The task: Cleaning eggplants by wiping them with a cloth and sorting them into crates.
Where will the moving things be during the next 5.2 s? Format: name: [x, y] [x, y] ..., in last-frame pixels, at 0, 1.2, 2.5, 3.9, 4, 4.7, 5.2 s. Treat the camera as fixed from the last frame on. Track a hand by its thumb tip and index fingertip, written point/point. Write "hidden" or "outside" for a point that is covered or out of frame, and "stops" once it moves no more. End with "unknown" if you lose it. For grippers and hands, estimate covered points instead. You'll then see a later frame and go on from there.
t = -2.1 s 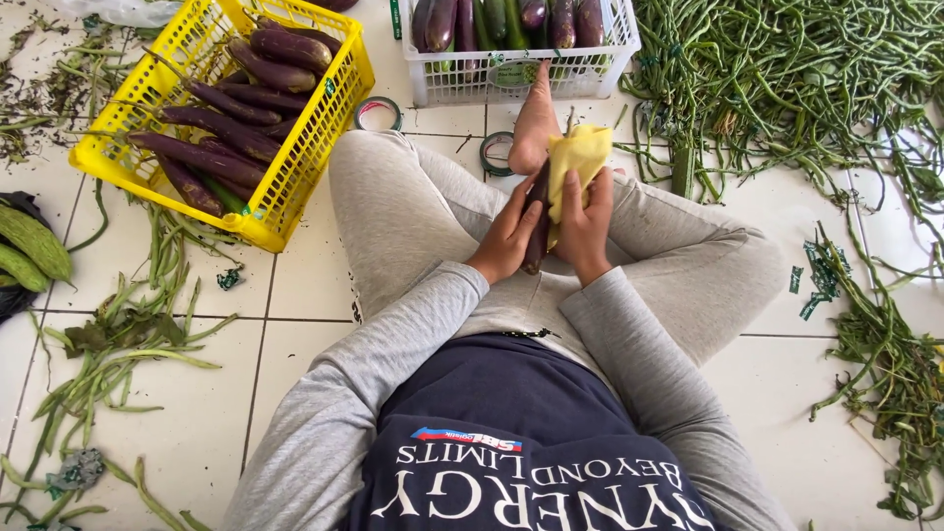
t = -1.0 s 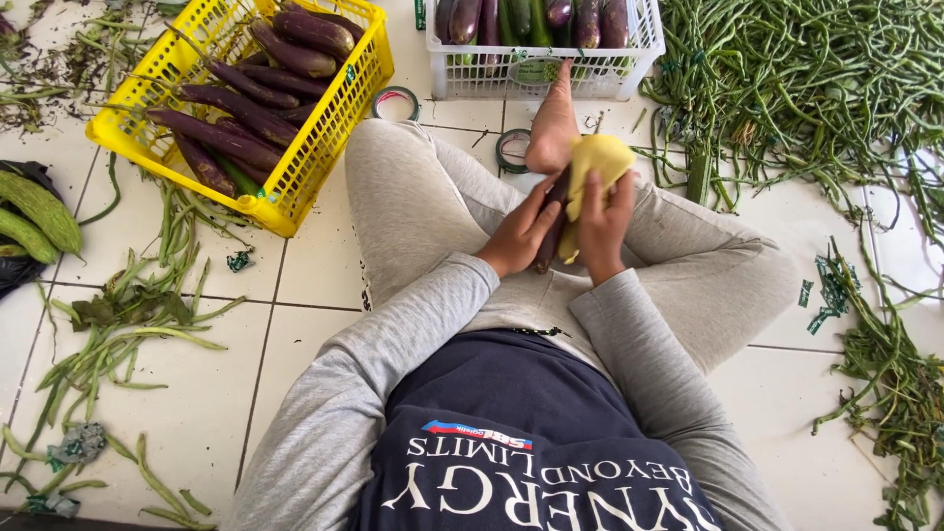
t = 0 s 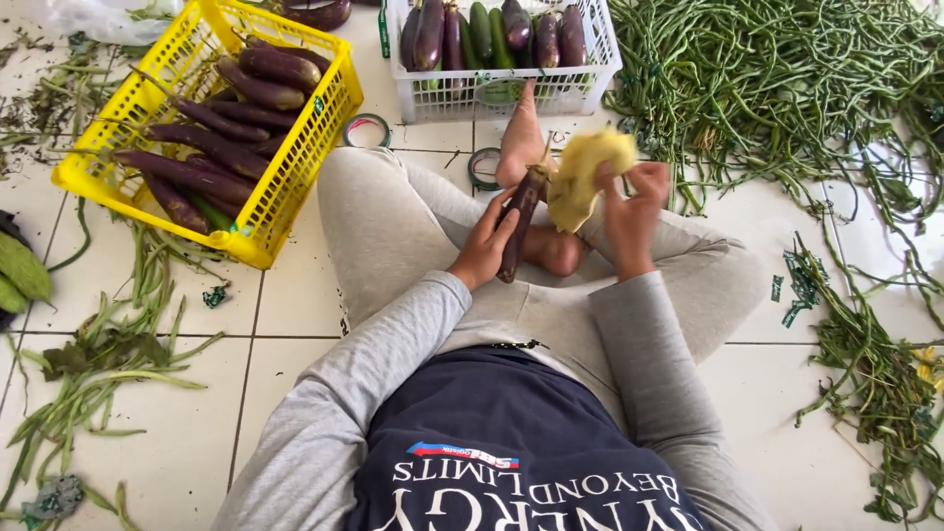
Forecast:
yellow cloth: [586, 173] [821, 289] [535, 139] [503, 99] [512, 148] [515, 95] [575, 104]
purple eggplant with long stem: [519, 221] [497, 211] [532, 43] [506, 20] [522, 20] [530, 31] [527, 68]
left hand: [518, 209]/[521, 184] [483, 199]/[491, 188] [527, 74]/[518, 43] [495, 39]/[494, 30] [512, 40]/[517, 27] [511, 57]/[522, 54] [554, 77]/[537, 29]
right hand: [601, 165]/[608, 177] [829, 222]/[823, 197] [555, 112]/[545, 121] [515, 91]/[518, 63] [535, 134]/[518, 144] [531, 67]/[544, 47] [532, 118]/[544, 105]

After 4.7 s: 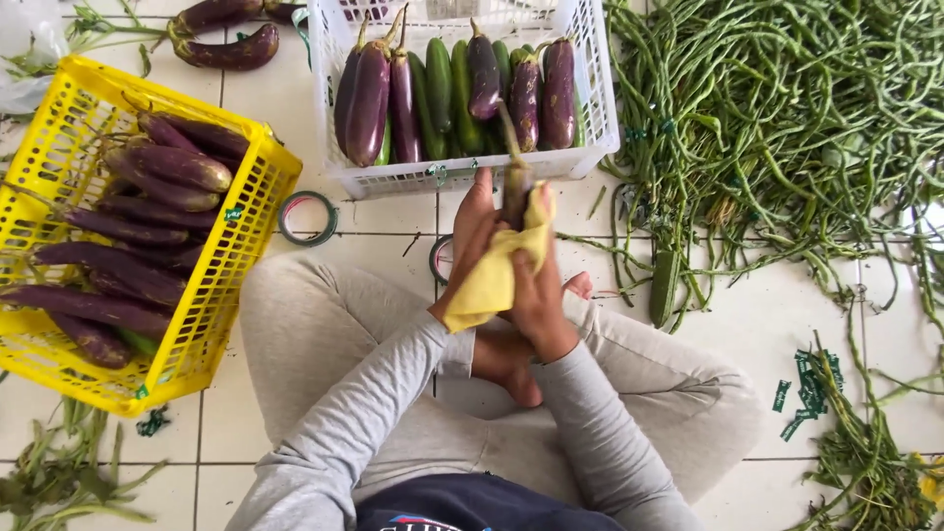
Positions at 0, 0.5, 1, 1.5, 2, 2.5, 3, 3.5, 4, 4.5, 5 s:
yellow cloth: [497, 276] [577, 240] [563, 244] [513, 239] [470, 250] [476, 246] [468, 252] [482, 253] [491, 247] stops
purple eggplant with long stem: [516, 199] [512, 251] [509, 266] [490, 203] [412, 145] [456, 87] [437, 122] stops
long slender purple eggplant: [108, 267] [108, 267] [108, 267] [108, 267] [108, 267] [108, 267] [108, 267] [108, 267] [127, 260] [100, 262] [99, 284]
left hand: [492, 207]/[508, 182] [549, 282]/[526, 202] [553, 289]/[538, 248] [490, 212]/[490, 171] [386, 117]/[386, 107] [489, 114]/[437, 94] [309, 252]/[283, 235] [183, 283]/[125, 300] [198, 256]/[123, 255] [163, 244]/[118, 238] [246, 138]/[170, 151]
right hand: [518, 247]/[537, 193] [521, 257]/[538, 235] [579, 248]/[575, 222] [497, 253]/[506, 192] [481, 256]/[482, 226] [490, 267]/[484, 233] [472, 255]/[488, 225] [483, 273]/[488, 242] [495, 273]/[494, 244] stops

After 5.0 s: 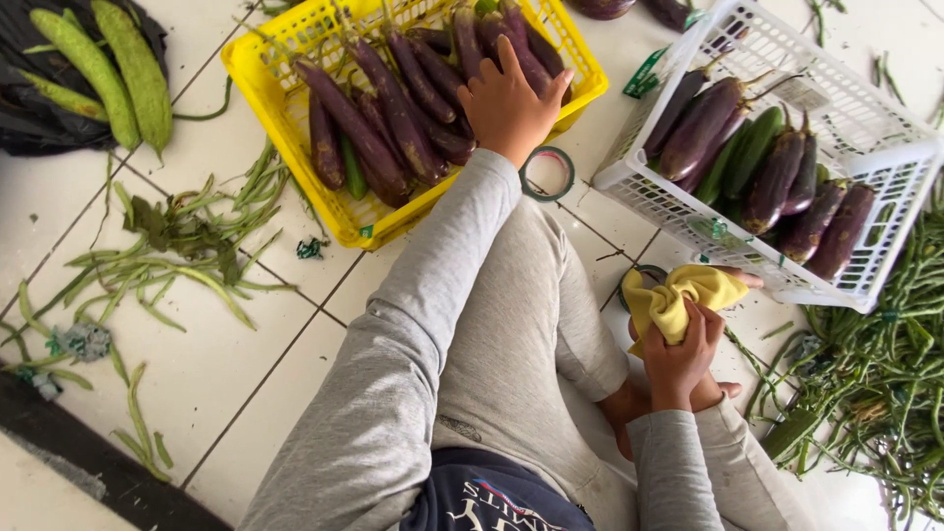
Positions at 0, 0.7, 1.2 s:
plump purple eggplant: [501, 44] [478, 72] [629, 178]
left hand: [569, 72]/[498, 36] [493, 71]/[479, 44] [652, 188]/[639, 170]
right hand: [659, 323]/[681, 299] [650, 322]/[672, 298] [715, 338]/[714, 331]

